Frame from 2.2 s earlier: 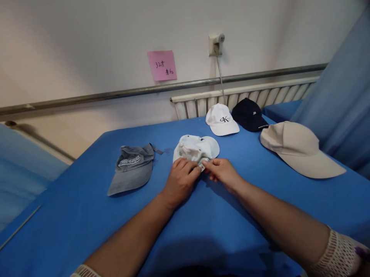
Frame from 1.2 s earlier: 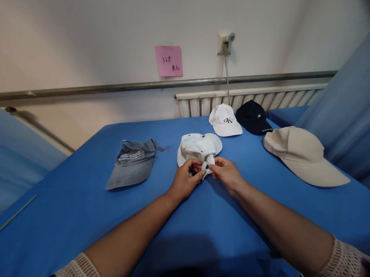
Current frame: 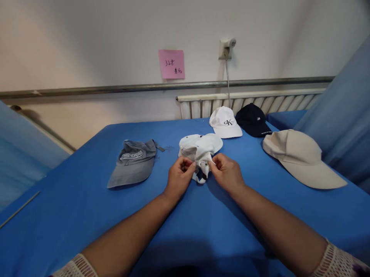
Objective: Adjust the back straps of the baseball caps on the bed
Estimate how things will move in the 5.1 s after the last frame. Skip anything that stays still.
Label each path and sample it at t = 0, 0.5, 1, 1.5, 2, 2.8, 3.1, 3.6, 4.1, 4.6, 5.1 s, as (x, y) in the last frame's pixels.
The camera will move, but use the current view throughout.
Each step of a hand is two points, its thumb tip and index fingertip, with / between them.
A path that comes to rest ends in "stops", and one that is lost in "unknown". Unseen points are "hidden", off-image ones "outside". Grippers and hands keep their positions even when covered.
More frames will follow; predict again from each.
left hand: (197, 165)/(193, 165) (203, 168)/(202, 171) (204, 169)/(201, 172) (204, 170)/(201, 172) (200, 170)/(196, 178) (205, 173)/(202, 175) (205, 171)/(202, 174) (202, 167)/(199, 167) (204, 169)/(199, 169) (205, 173)/(203, 169) (204, 173)/(206, 169)

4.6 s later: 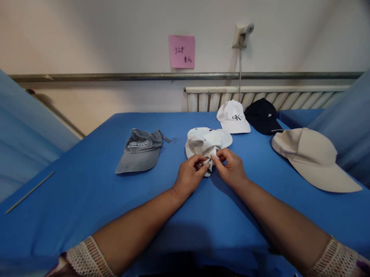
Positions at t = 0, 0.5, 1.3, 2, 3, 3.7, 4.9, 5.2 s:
white cap with polo logo: (208, 144) (207, 143) (208, 144) (208, 143) (208, 144) (208, 144) (209, 157) (206, 152)
left hand: (210, 165)/(208, 162) (209, 165)/(211, 162) (212, 165)/(207, 160) (210, 166)/(208, 159) (199, 160)/(204, 157) (202, 163)/(206, 163) (196, 164)/(195, 156) (188, 150)/(188, 143)
right hand: (214, 158)/(216, 161) (213, 159)/(216, 162) (216, 157)/(218, 158) (214, 155)/(219, 157) (211, 165)/(208, 161) (218, 160)/(217, 157) (216, 156)/(220, 159) (222, 158)/(227, 163)

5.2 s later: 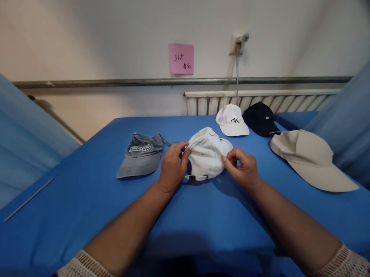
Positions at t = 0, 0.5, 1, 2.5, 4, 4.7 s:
white cap with polo logo: (208, 155) (214, 164) (216, 166) (212, 195) (195, 189) (195, 188)
left hand: (190, 153)/(189, 146) (184, 150)/(185, 148) (204, 166)/(202, 168) (206, 164)/(205, 156) (190, 152)/(188, 150) (189, 153)/(188, 150)
right hand: (224, 160)/(228, 164) (226, 150)/(227, 149) (227, 150)/(231, 156) (220, 157)/(221, 161) (218, 160)/(219, 163) (220, 162)/(221, 162)

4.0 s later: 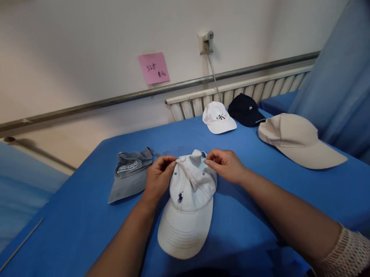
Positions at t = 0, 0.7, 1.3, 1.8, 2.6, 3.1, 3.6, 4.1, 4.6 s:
left hand: (177, 163)/(175, 161) (176, 163)/(176, 160) (180, 164)/(179, 162) (184, 166)/(183, 162) (179, 163)/(178, 160) (179, 163)/(179, 160) (179, 170)/(176, 164) stops
right hand: (206, 165)/(208, 167) (211, 165)/(211, 165) (204, 174)/(203, 164) (205, 177)/(207, 175) (203, 168)/(204, 164) (202, 171)/(206, 173) (204, 164)/(204, 165) (205, 161)/(207, 164) (209, 152)/(210, 154)

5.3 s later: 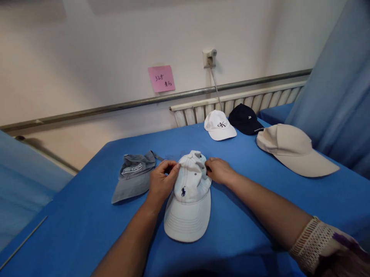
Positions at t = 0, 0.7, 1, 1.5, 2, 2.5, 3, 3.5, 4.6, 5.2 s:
white cap with polo logo: (189, 195) (191, 194) (190, 195) (192, 194) (189, 196) (189, 197) (191, 196) (192, 196) (214, 179) (251, 153)
left hand: (179, 166)/(179, 168) (181, 167)/(180, 169) (186, 169)/(185, 171) (180, 166)/(179, 168) (179, 165)/(179, 168) (179, 166)/(178, 168) (182, 167)/(182, 169) (182, 167)/(182, 168) (191, 156)/(192, 158) (226, 137)/(228, 138)
right hand: (208, 171)/(207, 171) (207, 166)/(204, 159) (205, 174)/(204, 173) (213, 160)/(215, 161) (210, 164)/(209, 164) (211, 162)/(209, 165) (211, 160)/(212, 158) (203, 170)/(210, 174) (219, 154)/(224, 156) (257, 129)/(263, 135)

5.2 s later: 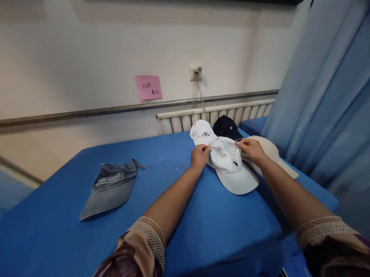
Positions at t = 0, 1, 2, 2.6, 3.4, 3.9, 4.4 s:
gray denim cap: (110, 189) (110, 189) (104, 193) (160, 171) (162, 181) (167, 182) (177, 174)
left hand: (209, 148)/(210, 149) (176, 184)/(179, 185) (124, 178)/(123, 170) (151, 174)/(157, 162) (144, 168)/(148, 165) (150, 169)/(152, 165) (183, 190)/(183, 177)
right hand: (235, 143)/(241, 148) (169, 180)/(173, 184) (174, 194)/(175, 195) (198, 164)/(197, 160) (190, 172)/(190, 162) (186, 171)/(185, 175) (195, 167)/(195, 165)

